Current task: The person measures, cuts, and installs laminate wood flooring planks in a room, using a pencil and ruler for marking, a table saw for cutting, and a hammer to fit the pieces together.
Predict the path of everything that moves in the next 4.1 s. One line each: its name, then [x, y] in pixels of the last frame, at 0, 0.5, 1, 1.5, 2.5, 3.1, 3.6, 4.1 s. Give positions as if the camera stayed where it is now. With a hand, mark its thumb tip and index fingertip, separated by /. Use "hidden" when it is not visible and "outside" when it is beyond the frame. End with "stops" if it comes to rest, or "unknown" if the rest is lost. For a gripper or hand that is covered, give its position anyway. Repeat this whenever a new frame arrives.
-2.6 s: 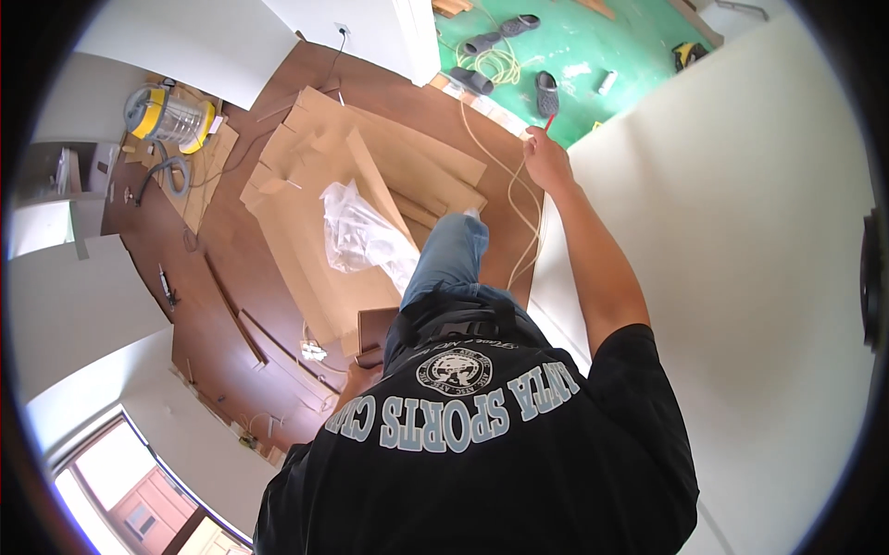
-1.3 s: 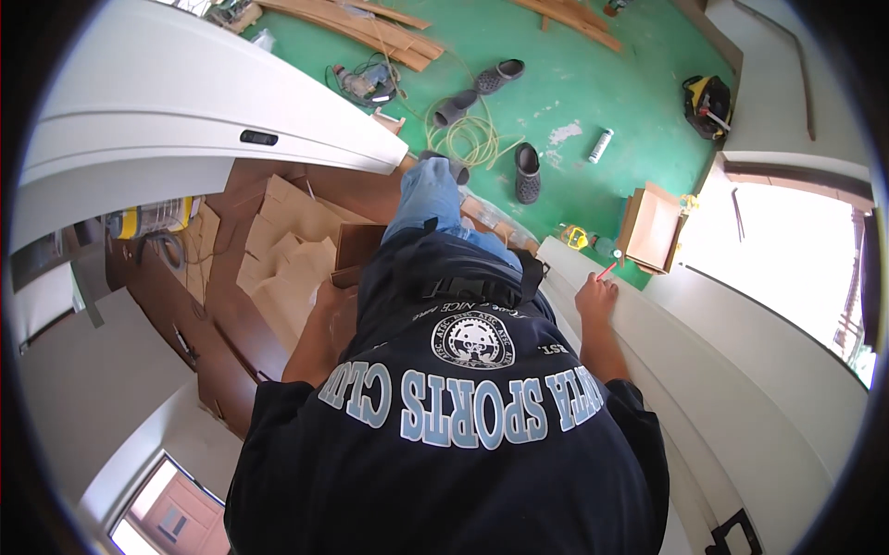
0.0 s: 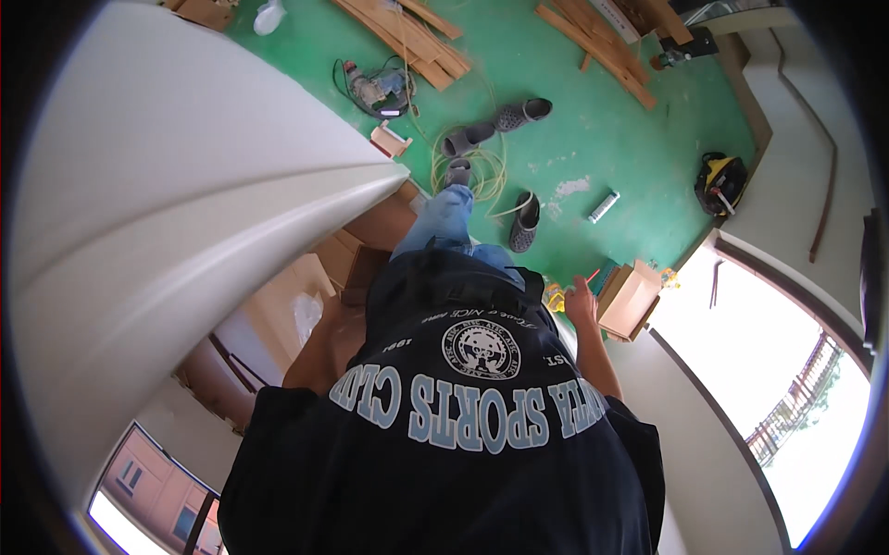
red pencil: [592, 277] [600, 151] [571, 92] [567, 35] hidden hidden hidden hidden
long brown laminate plank: [364, 277] [365, 265] hidden hidden outside outside outside outside
short brown laminate piece: [353, 297] hidden hidden hidden outside outside outside outside
left hand: [363, 309]/[356, 297] [375, 302]/[368, 290] [412, 266]/[401, 256] [440, 217]/[426, 215] outside outside outside unknown
right hand: [571, 289]/[577, 275] [579, 167]/[584, 154] [554, 111]/[556, 99] [555, 43]/[553, 42] unknown

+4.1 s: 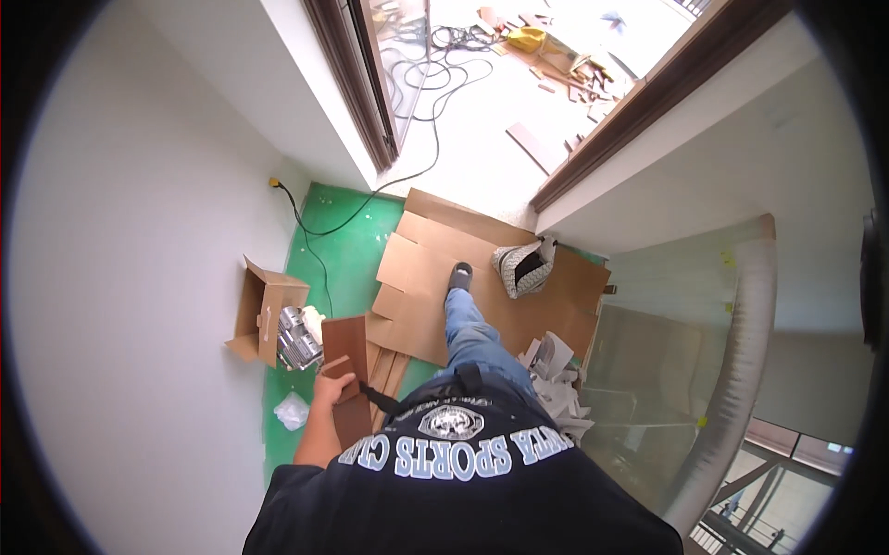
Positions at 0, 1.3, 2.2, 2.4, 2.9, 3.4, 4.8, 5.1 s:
red pencil: hidden [513, 50] [610, 38] [614, 33] [611, 32] [607, 30] [599, 46] [600, 46]
long brown laminate plank: [347, 377] [432, 44] [503, 7] [502, 16] [500, 23] [525, 5] stops
short brown laminate piece: [339, 375] [421, 65] [491, 18] [491, 27] [490, 32] [498, 6] [565, 25] [566, 25]
left hand: [353, 377]/[341, 367] [434, 65]/[420, 66] [497, 19]/[492, 20] [496, 27]/[490, 28] [494, 36]/[481, 30] [499, 6]/[495, 8] [569, 24]/[563, 19] [568, 23]/[563, 18]
right hand: [540, 432]/[536, 432] [520, 53]/[518, 58] [598, 38]/[603, 42] [601, 34]/[607, 38] [598, 43]/[598, 49] [596, 30]/[600, 31] [587, 45]/[593, 47] [587, 44]/[594, 47]

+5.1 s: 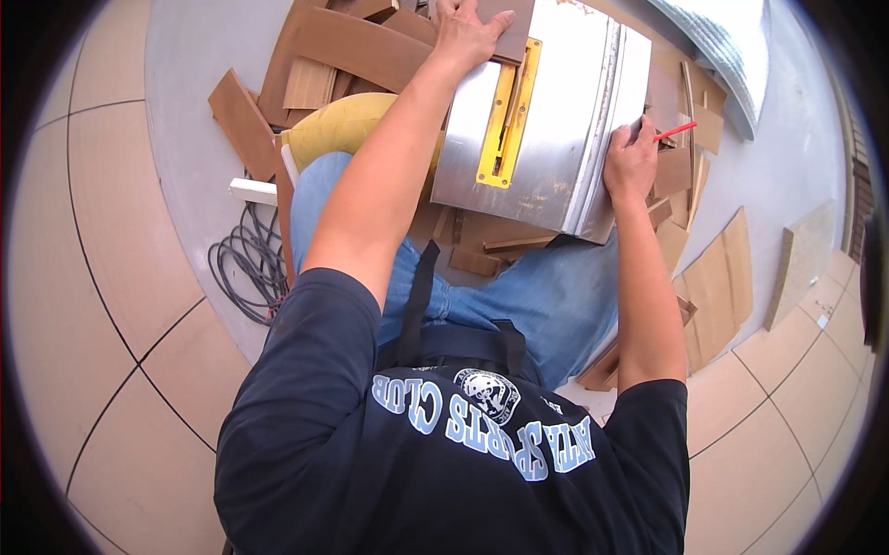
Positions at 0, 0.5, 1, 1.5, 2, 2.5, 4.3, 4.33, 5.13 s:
short brown laminate piece: [501, 28] [504, 36] [508, 45] [509, 50] [507, 50] [510, 53] [508, 62] stops

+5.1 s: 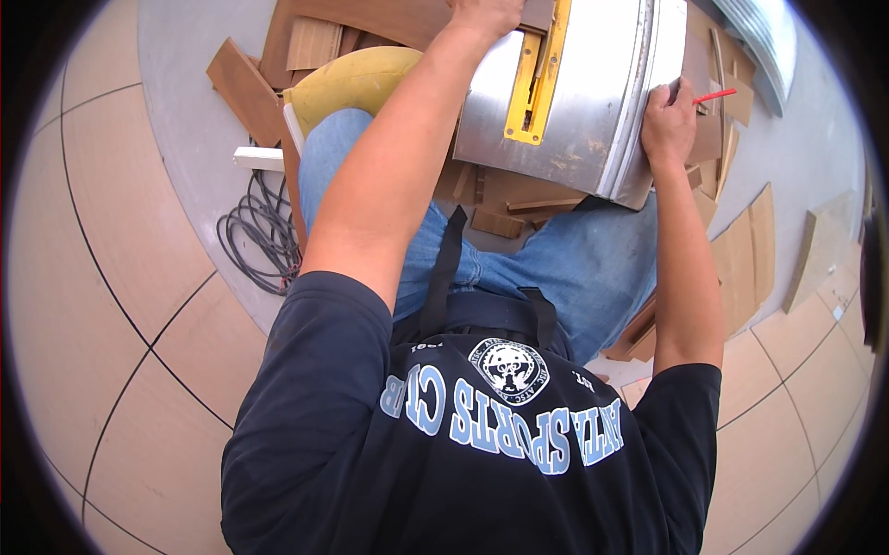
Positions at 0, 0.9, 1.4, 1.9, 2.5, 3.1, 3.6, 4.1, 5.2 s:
short brown laminate piece: [531, 11] [532, 17] [530, 22] [528, 24] [526, 30] [525, 33] [523, 35] [518, 42] [515, 50]
left hand: outside outside [533, 1]/outside [532, 7]/outside [529, 16]/outside [527, 24]/outside [526, 31]/outside [525, 37]/outside [523, 47]/[490, 1]

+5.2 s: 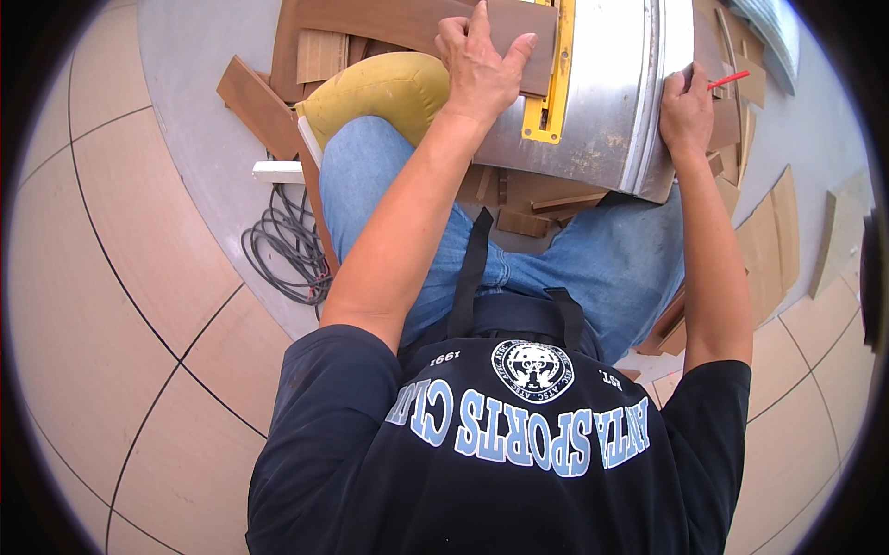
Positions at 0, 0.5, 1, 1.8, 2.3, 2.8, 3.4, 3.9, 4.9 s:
short brown laminate piece: [521, 47] [520, 52] [517, 55] [518, 60] [519, 61] [520, 61] [520, 59] [516, 37] [510, 5]
left hand: [529, 43]/[489, 0] [529, 50]/[483, 5] [535, 54]/[483, 9] [530, 59]/[478, 19] [531, 60]/[479, 20] [527, 57]/[481, 16] [527, 58]/[483, 13] [525, 34]/outside outside

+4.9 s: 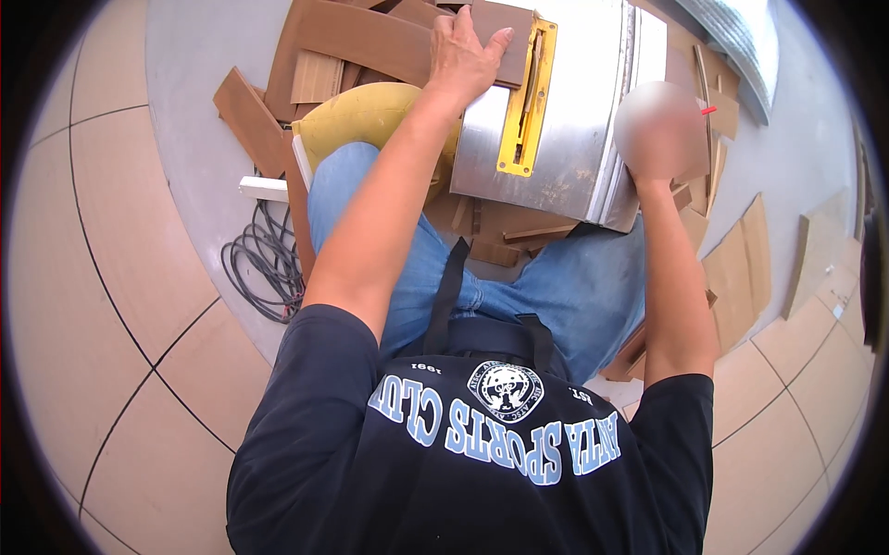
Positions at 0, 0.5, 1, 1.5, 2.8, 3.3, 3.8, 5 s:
long brown laminate plank: [300, 211] [300, 211] [300, 211] [300, 211] [300, 211] [300, 211] [300, 211] [323, 216]
short brown laminate piece: [499, 44] [512, 22] [509, 44] [503, 96] [506, 54] [502, 82] [502, 115] [278, 269]
left hand: [509, 37]/[464, 8] [522, 11]/outside [518, 37]/[478, 7] [513, 93]/[471, 54] [518, 44]/[473, 17] [513, 77]/[470, 43] [507, 113]/[465, 77] [320, 243]/[312, 243]
right hand: [645, 111]/[665, 90] [648, 113]/[666, 103] [648, 112]/[668, 100] [649, 112]/[666, 102] [647, 111]/[663, 99] [648, 112]/[664, 101] [649, 108]/[666, 98] [668, 111]/[679, 103]

